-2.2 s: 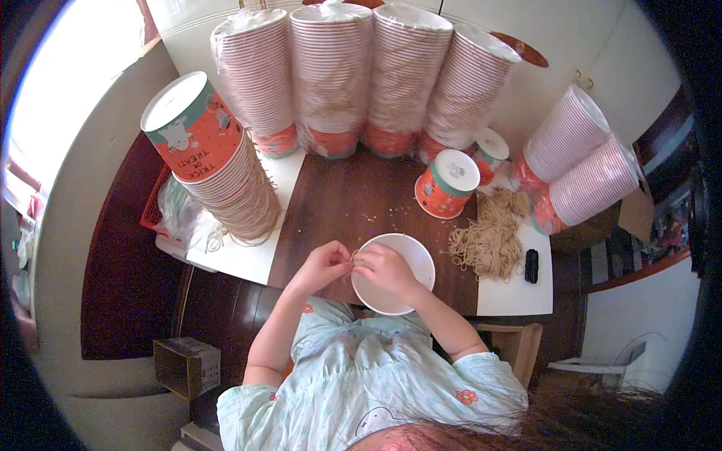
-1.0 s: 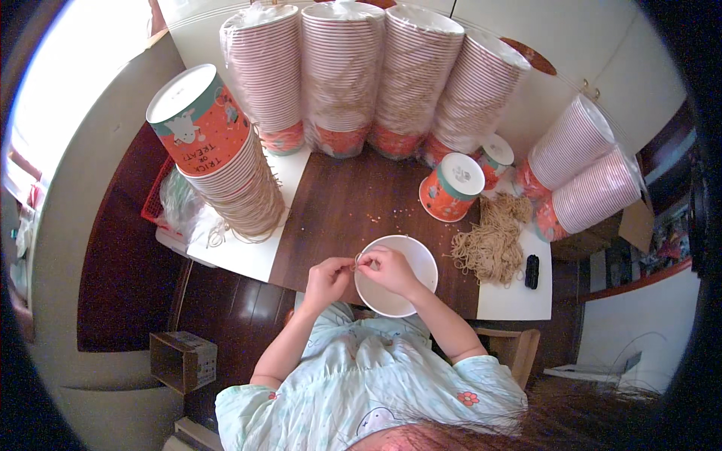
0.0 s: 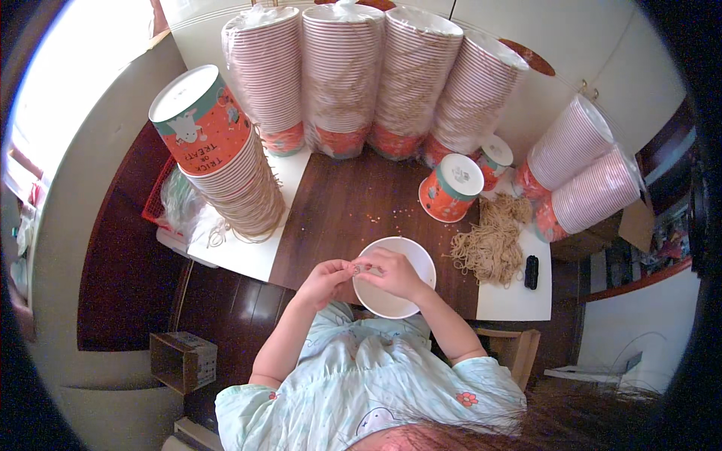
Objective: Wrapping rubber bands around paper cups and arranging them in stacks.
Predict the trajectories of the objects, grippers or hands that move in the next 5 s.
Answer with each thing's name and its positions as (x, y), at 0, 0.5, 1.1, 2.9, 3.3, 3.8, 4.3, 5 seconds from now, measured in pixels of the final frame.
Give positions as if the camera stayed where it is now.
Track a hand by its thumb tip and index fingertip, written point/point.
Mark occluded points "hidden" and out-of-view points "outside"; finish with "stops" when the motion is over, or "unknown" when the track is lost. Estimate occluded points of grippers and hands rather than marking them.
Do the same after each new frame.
orange and teal paper bucket: (395, 277) (395, 277) (394, 277) (389, 276) (388, 277) (388, 276) (389, 276) (414, 289)
piece of tan twine: (357, 268) (357, 268) (354, 268) (354, 268) (349, 264) (348, 266) (359, 256) (453, 276)
left hand: (352, 266)/(354, 268) (353, 274)/(356, 270) (344, 268)/(343, 267) (352, 270)/(349, 264) (341, 273)/(338, 268) (343, 273)/(343, 269) (342, 273)/(344, 272) (362, 303)/(361, 300)
right hand: (361, 275)/(358, 264) (362, 267)/(362, 264) (364, 266)/(363, 264) (359, 265)/(360, 262) (355, 259)/(356, 250) (353, 261)/(355, 255) (363, 257)/(365, 249) (498, 260)/(490, 254)

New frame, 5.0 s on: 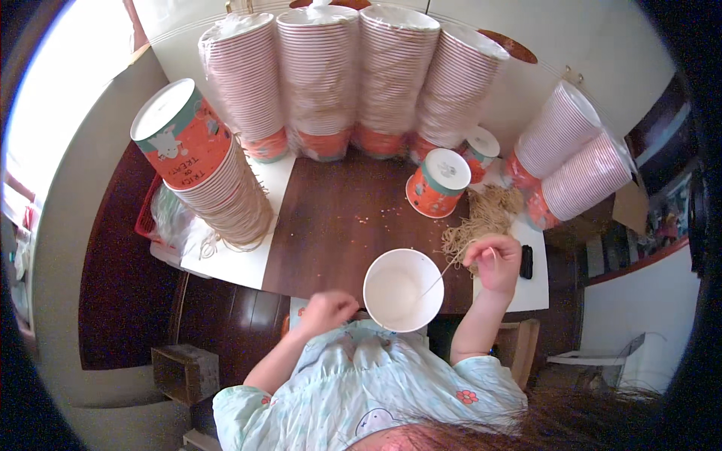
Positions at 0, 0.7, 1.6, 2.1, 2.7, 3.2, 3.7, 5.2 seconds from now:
orange and teal paper bucket: (403, 290) (404, 281) (394, 279) (394, 280) (396, 277) (398, 263) stops
piece of tan twine: (442, 274) (420, 262) (419, 285) (420, 284) (419, 282) (416, 257) (414, 250) (412, 248)
left hand: (355, 305)/(353, 302) (384, 248)/(381, 246) (355, 281)/(349, 280) (355, 281)/(348, 281) (356, 283)/(350, 283) (361, 288)/(356, 283) (353, 283)/(352, 278) (360, 278)/(360, 277)
right hand: (487, 255)/(480, 250) (417, 262)/(413, 258) (373, 269)/(374, 266) (370, 269)/(374, 267) (366, 277)/(368, 276) stops

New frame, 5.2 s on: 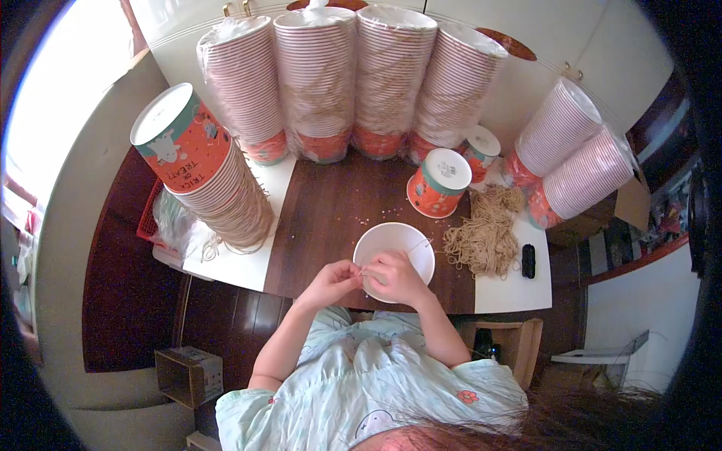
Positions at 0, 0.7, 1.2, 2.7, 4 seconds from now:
left hand: (361, 280)/(360, 278) (354, 276)/(352, 273) (348, 281)/(342, 274) (354, 277)/(351, 272) (356, 282)/(354, 277)

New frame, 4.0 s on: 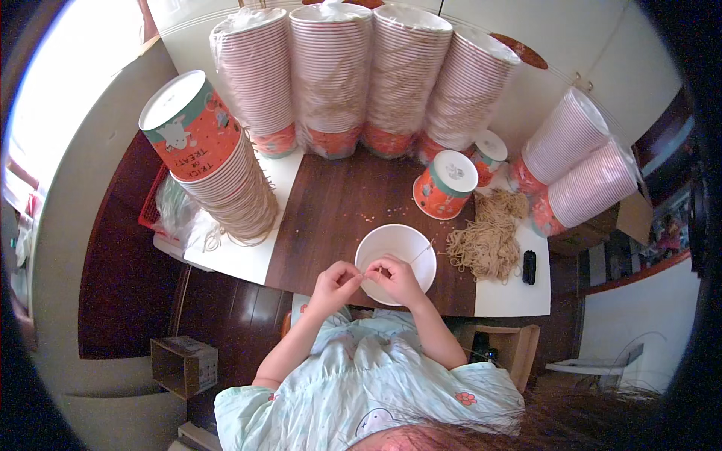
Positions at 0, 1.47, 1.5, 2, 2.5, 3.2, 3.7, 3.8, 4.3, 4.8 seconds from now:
piece of tan twine: (416, 256) (415, 255) (416, 255) (415, 256) (413, 250) (374, 277) (353, 277) (352, 278) (355, 278) (359, 280)
right hand: (368, 274)/(370, 271) (371, 271)/(371, 269) (372, 270)/(371, 269) (376, 268)/(376, 270) (375, 263)/(377, 253) (389, 267)/(388, 263) (357, 280)/(360, 273) (356, 279)/(360, 273) (358, 277)/(362, 273) (360, 281)/(365, 278)

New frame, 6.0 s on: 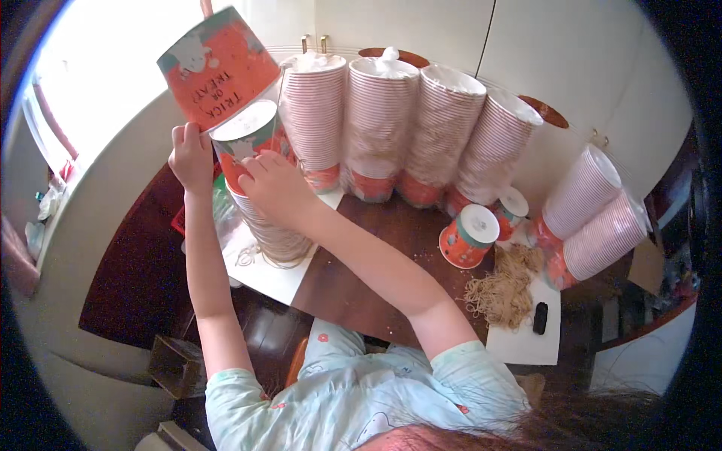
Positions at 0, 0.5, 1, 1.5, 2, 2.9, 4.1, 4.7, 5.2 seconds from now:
orange and teal paper bucket: (219, 70) (253, 141) stops
orange and teal paper bucket: (468, 237) (468, 237) (469, 235) (459, 236) (416, 264) (393, 325) (409, 303) (415, 304) (416, 304)
piece of tan twine: hidden hidden hidden hidden hidden hidden (455, 295) (440, 295) (439, 298)
left hand: (200, 133)/(198, 135) (233, 180)/(222, 165) (264, 157)/(250, 130) (266, 166)/(252, 134) (360, 262)/(364, 248) (361, 302)/(366, 292) (373, 302)/(371, 281) (378, 312)/(376, 292) (380, 314)/(378, 295)
right hand: (254, 192)/(251, 183) (286, 252)/(279, 241) (439, 247)/(448, 231) (474, 242)/(477, 236) (465, 254)/(458, 253) (412, 301)/(405, 302) (411, 287)/(411, 283) (391, 295)/(391, 291) (388, 297)/(388, 296)

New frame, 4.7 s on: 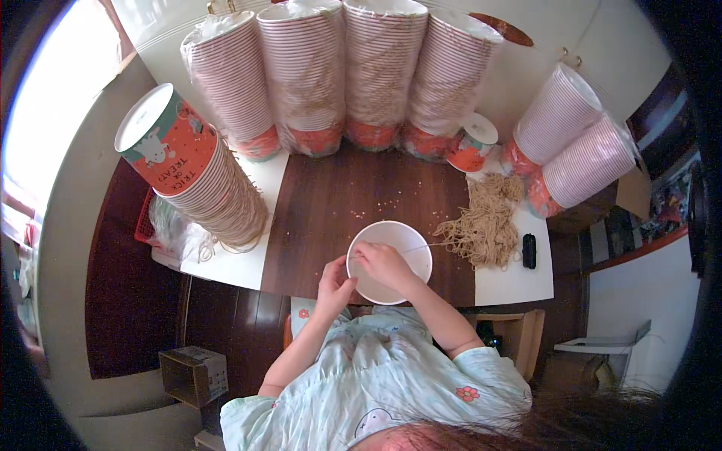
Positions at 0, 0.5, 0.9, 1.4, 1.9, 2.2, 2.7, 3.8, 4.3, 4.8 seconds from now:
piece of tan twine: (415, 248) (414, 251) (413, 249) (414, 249) (339, 263) (356, 251) (352, 255) (340, 260) (341, 248) (343, 251)
left hand: (352, 277)/(345, 256) (354, 280)/(347, 259) (348, 273)/(345, 257) (338, 263)/(338, 260) (300, 248)/(301, 254) (349, 256)/(351, 252) (339, 245)/(346, 239) (337, 255)/(338, 251) (338, 257)/(335, 240) (342, 266)/(338, 258)
right hand: (360, 258)/(359, 253) (358, 260)/(358, 259) (355, 258)/(356, 257) (354, 261)/(354, 258) (358, 265)/(360, 260) (364, 254)/(361, 252) (373, 263)/(365, 264) (346, 279)/(348, 275) (348, 260)/(349, 257) (350, 260)/(351, 256)

